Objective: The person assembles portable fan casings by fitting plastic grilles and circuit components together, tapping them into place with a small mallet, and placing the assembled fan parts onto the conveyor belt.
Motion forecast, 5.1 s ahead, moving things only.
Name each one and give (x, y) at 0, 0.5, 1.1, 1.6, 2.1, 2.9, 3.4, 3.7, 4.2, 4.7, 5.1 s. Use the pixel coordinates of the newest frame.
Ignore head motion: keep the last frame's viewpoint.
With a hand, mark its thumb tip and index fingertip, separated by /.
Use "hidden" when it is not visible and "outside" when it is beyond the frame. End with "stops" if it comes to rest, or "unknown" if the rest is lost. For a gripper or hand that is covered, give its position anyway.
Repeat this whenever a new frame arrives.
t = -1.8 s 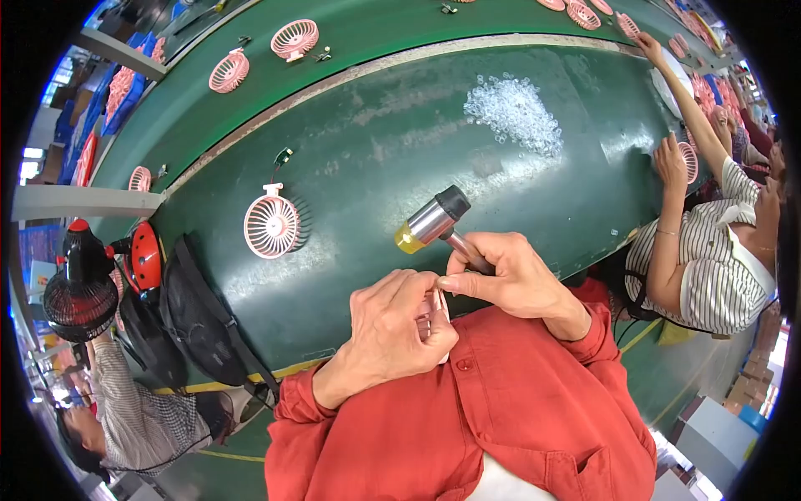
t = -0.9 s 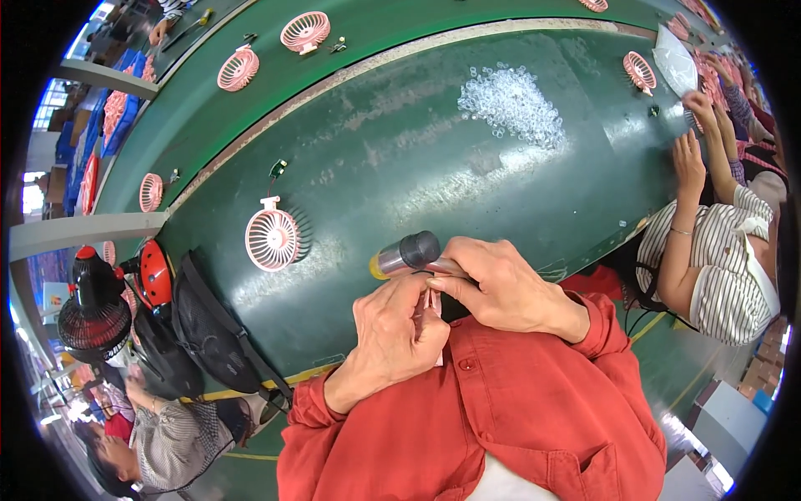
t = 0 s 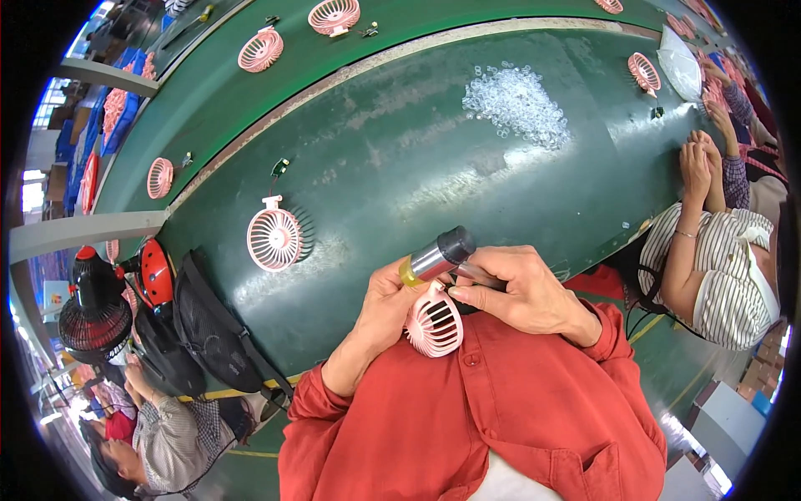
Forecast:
small mallet with yellow and black tips: (442, 258) (440, 205) (449, 164) (453, 175) (475, 162) (467, 187) (476, 180) (458, 179) (465, 178) (455, 185) (460, 171)
pink fan grille with wired circuit board: (433, 324) (427, 280) (407, 235) stops
pink fan grille with wired circuit board: (260, 50) (260, 50) (260, 50) (260, 50) (260, 50) outside (201, 72) (184, 130) (205, 231) (227, 296) (227, 296)
pink fan grille with wired circuit board: (160, 178) (160, 178) (160, 178) (160, 178) (160, 178) (160, 178) (198, 121) (210, 107) (226, 222) (227, 243) (227, 243)
left hand: (430, 272)/(442, 266) (420, 226)/(430, 230) (430, 262)/(413, 233) (431, 259)/(413, 233) (424, 240)/(405, 213) (345, 31)/(342, 20) (225, 83)/(216, 59) (214, 129)/(206, 123) (229, 243)/(215, 225) (437, 264)/(373, 209) (429, 262)/(372, 207)
right hand: (461, 292)/(483, 288) (452, 250)/(463, 248) (477, 195)/(473, 169) (481, 210)/(473, 183) (480, 199)/(483, 193) (480, 216)/(481, 224) (486, 209)/(486, 220) (471, 208)/(475, 220) (477, 209)/(473, 216) (485, 217)/(474, 189) (481, 200)/(482, 190)

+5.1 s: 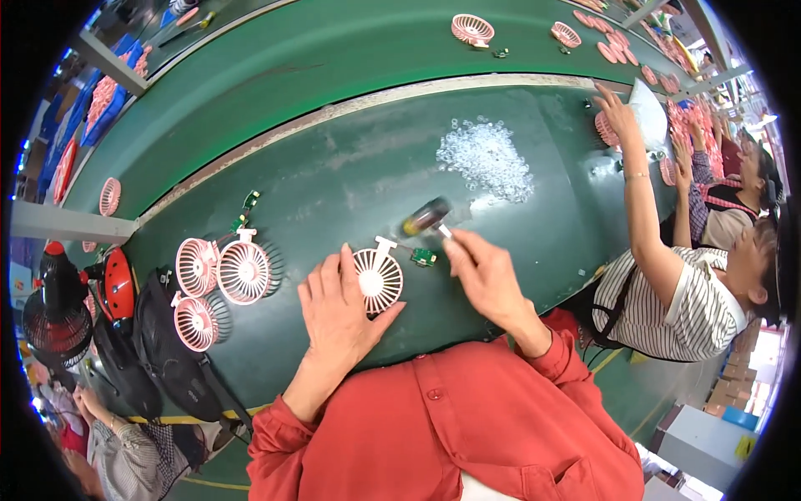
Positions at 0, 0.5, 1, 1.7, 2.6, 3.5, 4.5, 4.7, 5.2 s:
small mallet with yellow and black tips: (429, 220) (486, 182) (476, 203) (413, 229) (399, 178) (394, 241) (419, 242) (434, 179) (463, 199)
pink fan grille with wired circuit board: (373, 281) (295, 128) (488, 48) stops
pink fan grille with wired circuit board: (244, 272) (244, 272) (241, 266) (380, 261) (386, 248) (372, 241) (385, 257) (388, 272) (387, 266)
left hand: (393, 305)/(344, 249) (276, 129)/(299, 113) (275, 270)/(260, 260) (351, 255)/(366, 241) (388, 271)/(405, 267) (381, 266)/(376, 249) (379, 284)/(386, 276) (403, 307)/(395, 279) (403, 295)/(402, 267)
right hand: (447, 249)/(448, 240) (489, 213)/(493, 210) (469, 238)/(469, 236) (408, 272)/(413, 242) (404, 211)/(416, 231) (428, 285)/(426, 268) (415, 269)/(417, 266) (420, 237)/(424, 245) (480, 238)/(481, 214)

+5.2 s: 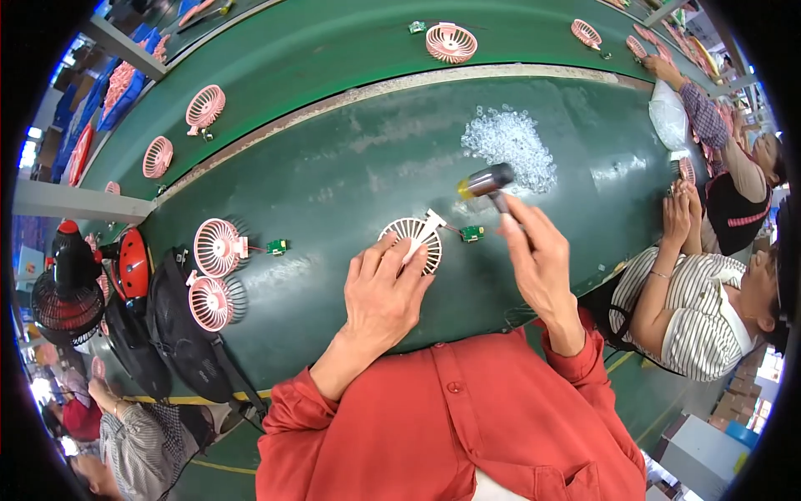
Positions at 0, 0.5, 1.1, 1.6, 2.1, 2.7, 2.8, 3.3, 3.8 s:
small mallet with yellow and black tips: (488, 184) (530, 170) (509, 171) (470, 186) (478, 185) (538, 174) (557, 192) (474, 192) (468, 153)
pink fan grille with wired circuit board: (411, 248) (408, 256) (409, 259) (434, 272) (429, 268) (379, 106) (378, 24) stops
pink fan grille with wired circuit board: (158, 157) (158, 157) (158, 157) (158, 157) (158, 157) (158, 157) (158, 157) (223, 109) (408, 206)
left hand: (424, 280)/(425, 251) (417, 290)/(417, 257) (420, 279)/(397, 224) (442, 298)/(430, 236) (443, 293)/(423, 230) (385, 129)/(359, 99) (329, 105)/(304, 80) (253, 118)/(228, 106) (407, 274)/(393, 232)
right hand: (504, 225)/(506, 200) (523, 202)/(529, 203) (501, 215)/(496, 212) (469, 227)/(457, 243) (469, 237)/(452, 236) (498, 205)/(520, 232) (504, 215)/(532, 247) (457, 233)/(453, 230) (453, 195)/(439, 194)

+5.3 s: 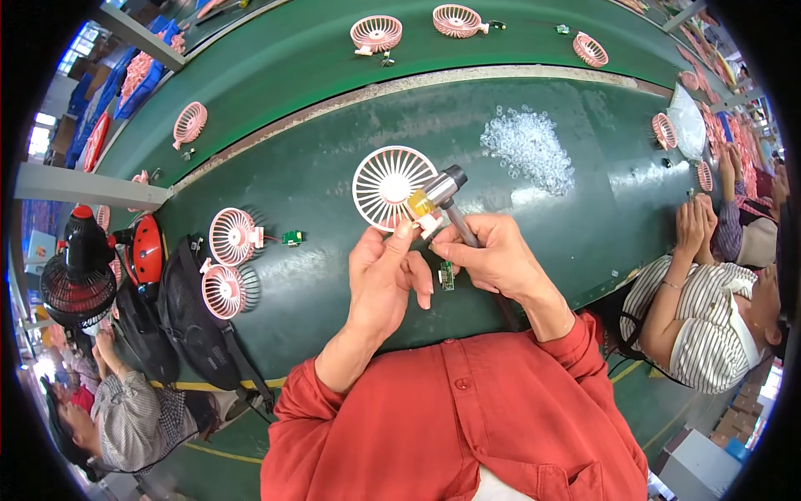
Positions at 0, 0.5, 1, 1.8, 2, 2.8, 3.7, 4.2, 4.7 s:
small mallet with yellow and black tips: (441, 194) (442, 213) (424, 240) (422, 296) (468, 221) (428, 234) (480, 157) (470, 180) (506, 184)
pink fan grille with wired circuit board: (396, 189) (412, 192) (400, 197) (443, 214) (401, 193) (416, 199) (426, 242) (431, 239) (420, 248)
left hand: (401, 221)/(411, 224) (404, 231)/(417, 220) (421, 249)/(401, 211) (418, 265)/(360, 205) (405, 243)/(365, 200) (404, 242)/(369, 198) (442, 288)/(438, 252) (441, 271)/(447, 248) (422, 281)/(431, 258)
right hand: (438, 247)/(441, 251) (446, 263)/(446, 261) (448, 267)/(450, 258) (448, 282)/(433, 250) (457, 251)/(459, 247) (453, 259)/(456, 245) (459, 214)/(461, 221) (483, 212)/(492, 201) (517, 211)/(520, 209)

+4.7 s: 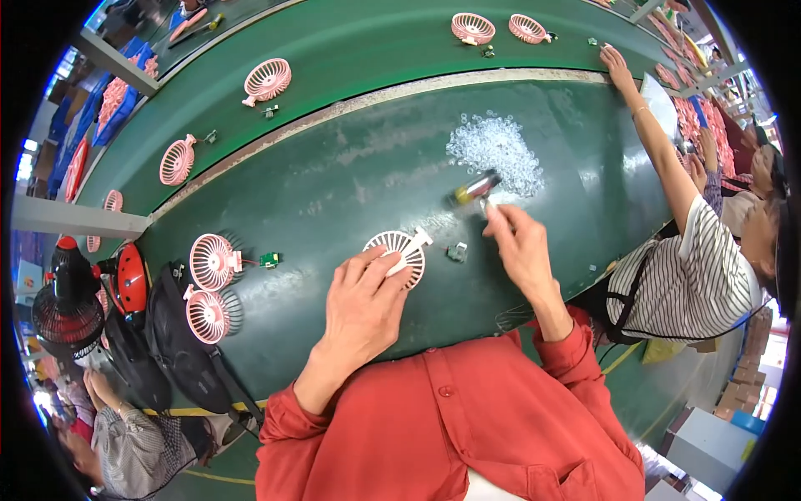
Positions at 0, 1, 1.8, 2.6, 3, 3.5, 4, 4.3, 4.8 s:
small mallet with yellow and black tips: (477, 190) (474, 168) (449, 194) (472, 170) (566, 237) (520, 169) (467, 161) (449, 173) (430, 194)
pink fan grille with wired circuit board: (393, 261) (389, 272) (401, 270) (388, 231) (322, 61) stops
pink fan grille with wired circuit board: (176, 162) (176, 162) (176, 162) (176, 162) (236, 115) (293, 162) (407, 231) (385, 226) (368, 222)
left hand: (400, 292)/(406, 269) (409, 293)/(380, 237) (423, 288)/(396, 233) (396, 231)/(373, 202) (270, 131)/(249, 113) (284, 207)/(282, 192) (370, 272)/(351, 202) (380, 262)/(397, 240) (385, 247)/(406, 247)
right hand: (488, 216)/(493, 214) (471, 212)/(465, 216) (439, 246)/(431, 242) (451, 216)/(452, 209) (515, 218)/(502, 238) (479, 195)/(468, 194) (450, 210)/(428, 217) (426, 218)/(408, 217) (412, 245)/(411, 228)

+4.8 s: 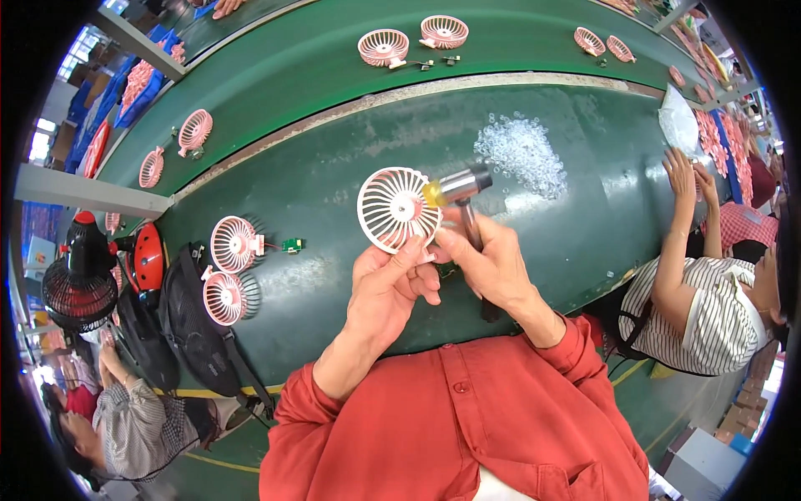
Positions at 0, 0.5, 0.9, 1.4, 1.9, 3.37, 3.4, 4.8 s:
small mallet with yellow and black tips: (458, 189) (440, 229) (439, 225) (447, 224) (431, 258) (492, 161) (493, 159) (469, 212)
pink fan grille with wired circuit board: (399, 210) (401, 204) (413, 209) (408, 211) (430, 227) (421, 251) (421, 251) (441, 268)
left hand: (411, 238)/(431, 240) (409, 237)/(427, 233) (420, 241)/(423, 229) (417, 240)/(423, 231) (406, 239)/(433, 250) (437, 281)/(414, 232) (439, 279)/(414, 227) (447, 292)/(425, 231)
right hand: (438, 237)/(437, 222) (452, 273)/(454, 253) (464, 263)/(465, 243) (461, 262)/(460, 242) (454, 253)/(451, 240) (505, 192)/(516, 193) (505, 192)/(516, 195) (468, 253)/(470, 249)

